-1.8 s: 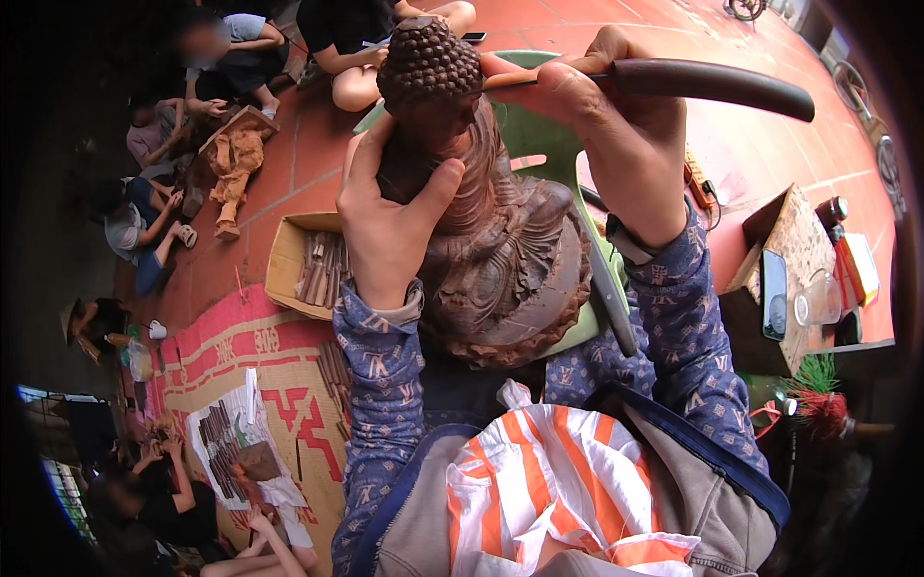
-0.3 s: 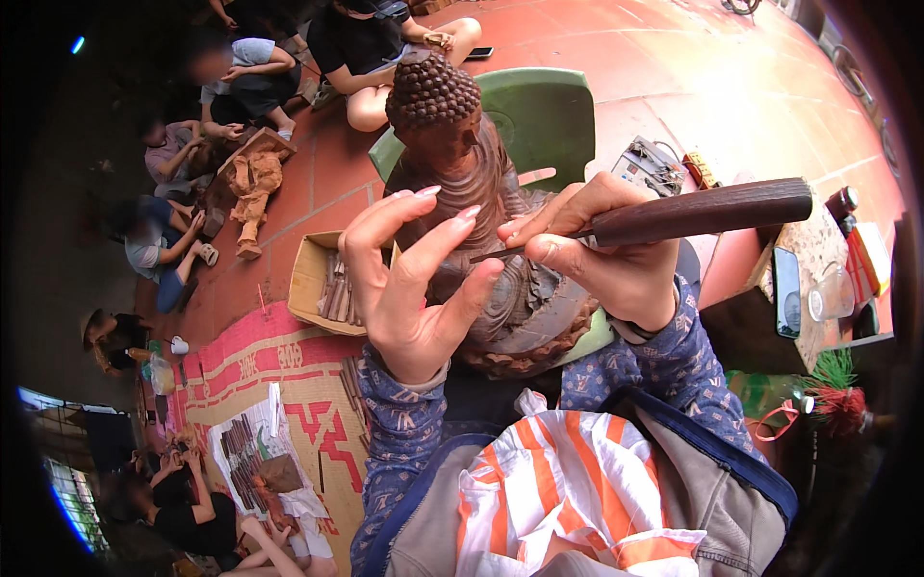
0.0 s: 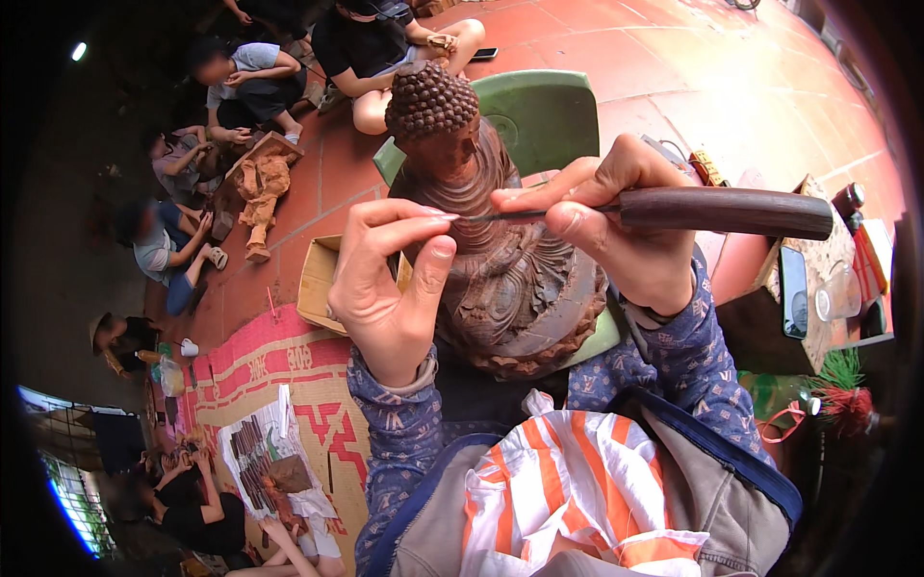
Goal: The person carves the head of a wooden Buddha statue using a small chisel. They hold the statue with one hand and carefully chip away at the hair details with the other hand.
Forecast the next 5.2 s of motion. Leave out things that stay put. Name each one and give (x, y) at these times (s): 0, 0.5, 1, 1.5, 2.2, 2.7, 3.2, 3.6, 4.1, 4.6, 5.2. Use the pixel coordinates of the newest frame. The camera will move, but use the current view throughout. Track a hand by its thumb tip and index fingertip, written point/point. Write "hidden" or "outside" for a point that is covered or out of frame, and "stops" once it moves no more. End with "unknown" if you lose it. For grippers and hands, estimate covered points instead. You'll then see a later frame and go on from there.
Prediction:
dark wooden Buddha statue: (491, 238) (491, 234) (489, 238) (492, 238) (486, 219) (489, 230) (488, 224) (487, 225) (482, 230) (475, 229) (487, 232)
small chisel with dark wooden handle: (650, 208) (651, 137) (645, 166) (640, 175) (614, 249) (627, 182) (623, 169) (622, 188) (608, 227) (590, 243) (632, 254)
left hand: (463, 242)/(435, 211) (471, 189)/(430, 142) (470, 188)/(428, 140) (468, 188)/(428, 141) (471, 244)/(461, 221) (499, 159)/(393, 52) (506, 155)/(431, 82) (505, 155)/(428, 84) (502, 171)/(429, 82) (491, 165)/(431, 77) (384, 101)/(433, 81)
right hand: (545, 211)/(578, 208) (517, 128)/(538, 125) (512, 144)/(547, 142) (533, 190)/(578, 173) (597, 254)/(540, 245) (593, 206)/(583, 192) (588, 188)/(587, 185) (588, 211)/(587, 190) (554, 240)/(573, 228) (500, 237)/(529, 217) (604, 263)/(580, 219)

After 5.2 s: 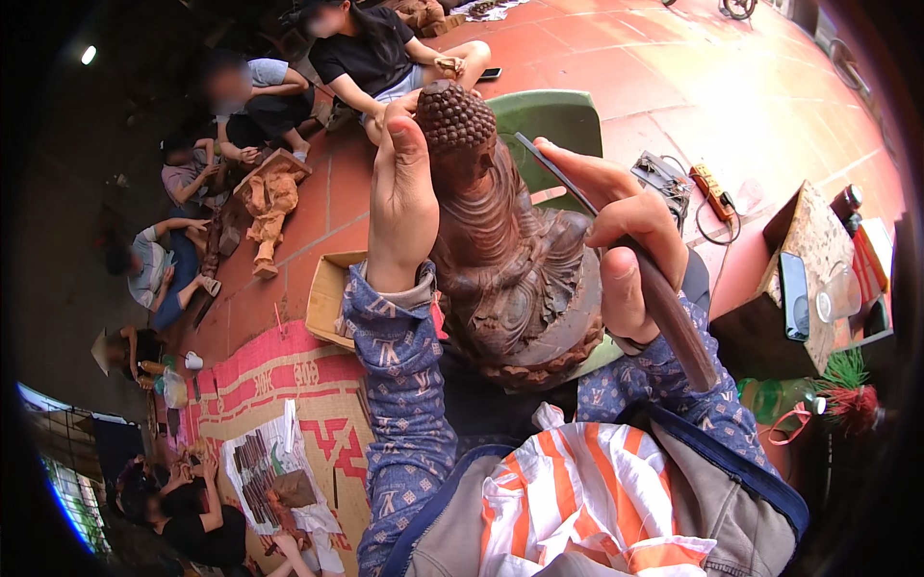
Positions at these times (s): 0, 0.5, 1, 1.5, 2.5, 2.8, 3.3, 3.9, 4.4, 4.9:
dark wooden Buddha statue: (498, 245) (478, 249) (470, 249) (469, 250) (484, 249) (483, 247) (494, 253) stops
small chisel with dark wooden handle: (635, 260) (531, 292) (511, 301) (528, 292) (568, 264) (560, 268) (615, 251) (642, 190) (637, 135) (626, 136)
left hand: (404, 119)/(446, 101) (504, 209)/(433, 79) (496, 213)/(448, 79) (495, 223)/(445, 81) (516, 196)/(450, 85) (518, 195)/(449, 83) (528, 219)/(437, 84) (536, 215)/(435, 76) (531, 201)/(439, 81) (529, 202)/(441, 86)
right hand: (610, 268)/(587, 230) (474, 284)/(508, 264) (454, 280)/(501, 269) (458, 282)/(491, 262) (518, 260)/(508, 232) (511, 258)/(504, 233) (559, 264)/(540, 239) (565, 194)/(572, 173) (559, 135)/(572, 131) (558, 131)/(563, 131)

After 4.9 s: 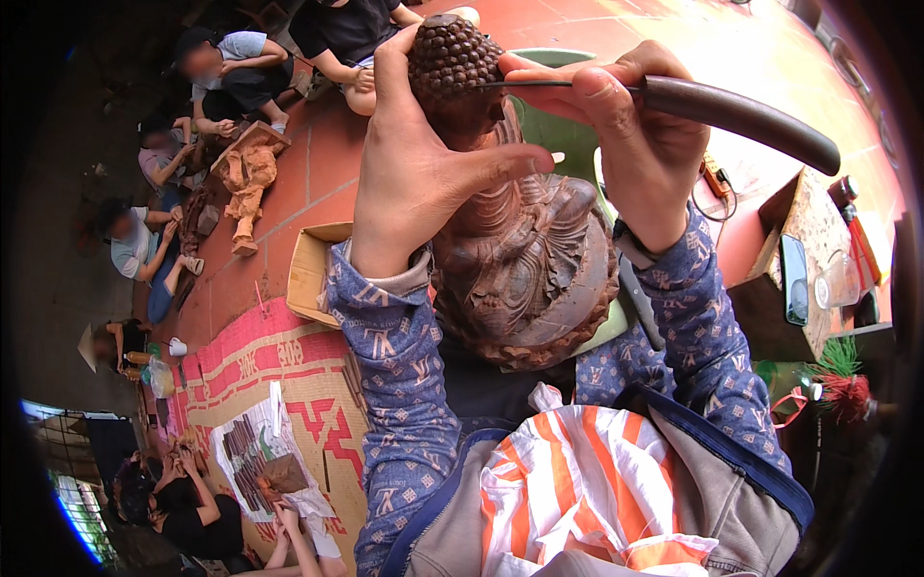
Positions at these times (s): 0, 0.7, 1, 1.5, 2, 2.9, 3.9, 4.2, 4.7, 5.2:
dark wooden Buddha statue: (501, 216) (505, 220) (504, 219) (502, 217) (501, 224) (501, 230) (524, 185) (524, 185) (504, 207) (499, 211)
small chisel with dark wooden handle: (667, 94) (674, 156) (683, 105) (673, 156) (681, 88) (681, 98) (711, 226) (679, 253) (671, 243) (662, 236)
left hand: (544, 163)/(442, 30) (533, 159)/(441, 28) (538, 155)/(444, 30) (543, 151)/(446, 27) (541, 155)/(445, 26) (561, 163)/(439, 28) (525, 196)/(468, 127) (529, 258)/(542, 232) (518, 146)/(468, 27) (493, 133)/(455, 58)
right hand: (590, 80)/(592, 82) (544, 108)/(566, 108) (579, 90)/(592, 101) (539, 114)/(547, 109) (571, 80)/(582, 87) (509, 122)/(543, 111) (628, 217)/(649, 209) (591, 269)/(602, 249) (683, 278)/(619, 226) (636, 249)/(606, 223)

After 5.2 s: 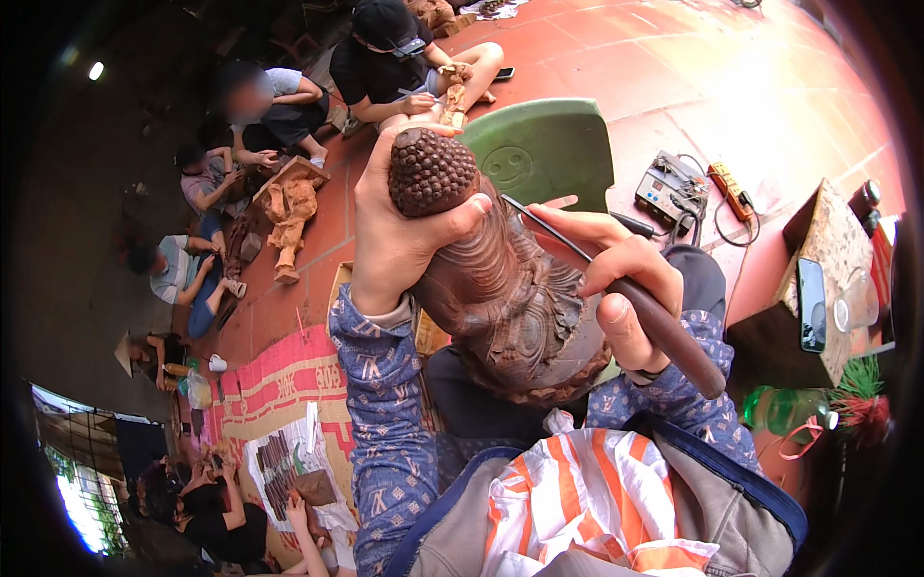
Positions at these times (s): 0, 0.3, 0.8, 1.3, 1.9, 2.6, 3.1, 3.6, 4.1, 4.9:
small chisel with dark wooden handle: (628, 293) (603, 287) (595, 294) (596, 306) (607, 306) (612, 292) (617, 298) (638, 233) (649, 187) (642, 188)
left hand: (490, 200)/(455, 133) (488, 214)/(439, 130) (516, 243)/(432, 140) (512, 249)/(429, 143) (516, 246)/(432, 141) (514, 262)/(431, 141) (518, 263)/(436, 144) (523, 258)/(441, 143) (527, 258)/(448, 142) (536, 264)/(449, 143)
right hand: (599, 307)/(580, 282) (575, 315)/(557, 292) (566, 313)/(551, 307) (545, 327)/(548, 317) (539, 324)/(553, 306) (563, 308)/(572, 299) (558, 308)/(582, 283) (609, 288)/(592, 247) (615, 223)/(619, 223) (593, 245)/(607, 226)

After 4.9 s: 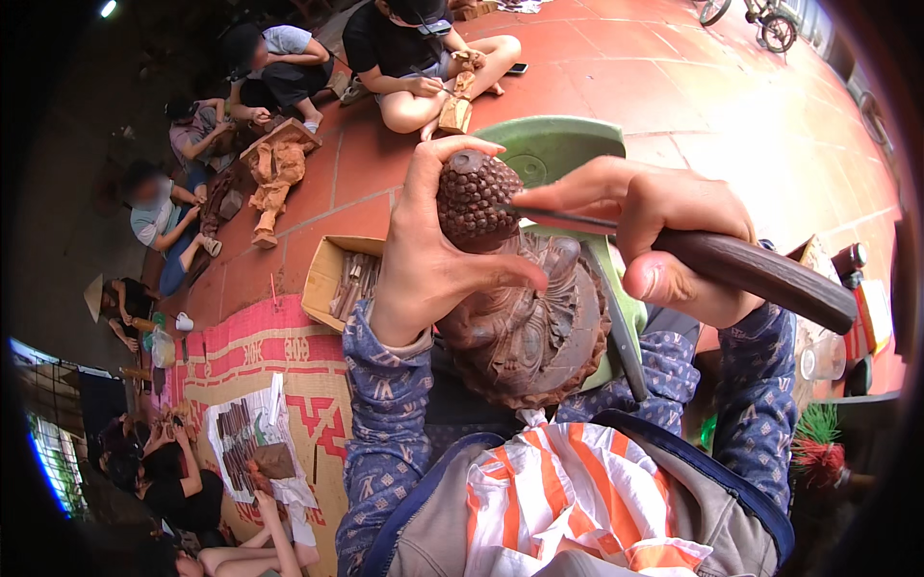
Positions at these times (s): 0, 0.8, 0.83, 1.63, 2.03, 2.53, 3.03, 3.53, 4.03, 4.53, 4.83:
small chisel with dark wooden handle: (679, 247) (583, 351) (577, 347) (625, 290) (631, 298) (629, 310) (681, 281) (600, 334) (583, 346) (580, 344) (587, 325)
left hand: (553, 285)/(486, 150) (533, 294)/(472, 131) (533, 291)/(472, 130) (540, 252)/(475, 136) (544, 249)/(480, 139) (546, 254)/(484, 137) (539, 269)/(474, 131) (540, 265)/(471, 135) (542, 262)/(478, 134) (538, 261)/(478, 135) (536, 253)/(469, 126)
right hand: (634, 295)/(634, 268) (536, 391)/(546, 336) (531, 389)/(542, 335) (617, 303)/(597, 312) (601, 314)/(596, 308) (574, 344)/(589, 303) (721, 331)/(659, 260) (612, 418)/(566, 311) (552, 368)/(548, 320) (548, 350)/(547, 325) (571, 337)/(561, 317)

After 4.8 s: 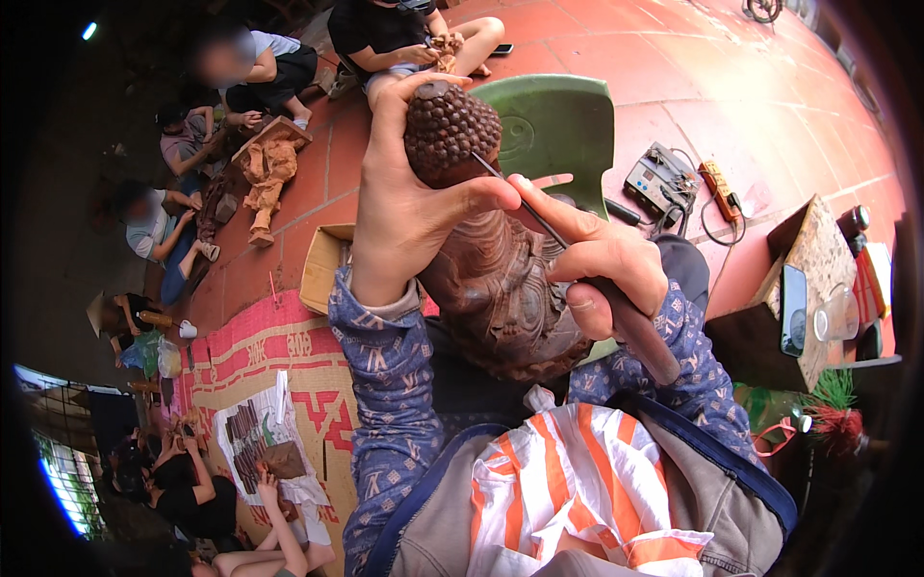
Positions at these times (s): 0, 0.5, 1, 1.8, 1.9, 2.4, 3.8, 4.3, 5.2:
dark wooden Buddha statue: (487, 248) (499, 254) (494, 244) (505, 255) (503, 251) (516, 232) (512, 258) (506, 256) (504, 265)
small chisel with dark wooden handle: (589, 274) (637, 261) (621, 275) (713, 238) (724, 240) (651, 312) (386, 326) (417, 323) (428, 364)
left hand: (526, 200)/(446, 79) (528, 207)/(452, 90) (527, 193)/(456, 86) (535, 215)/(457, 88) (535, 216)/(454, 90) (530, 287)/(508, 249) (432, 226)/(385, 238) (449, 228)/(395, 236) (477, 272)/(420, 264)
right hand: (572, 287)/(560, 268) (616, 283)/(595, 257) (592, 298)/(578, 255) (716, 269)/(667, 246) (701, 261)/(658, 239) (724, 382)/(605, 290) (419, 215)/(428, 88) (412, 205)/(427, 95) (410, 206)/(425, 96)

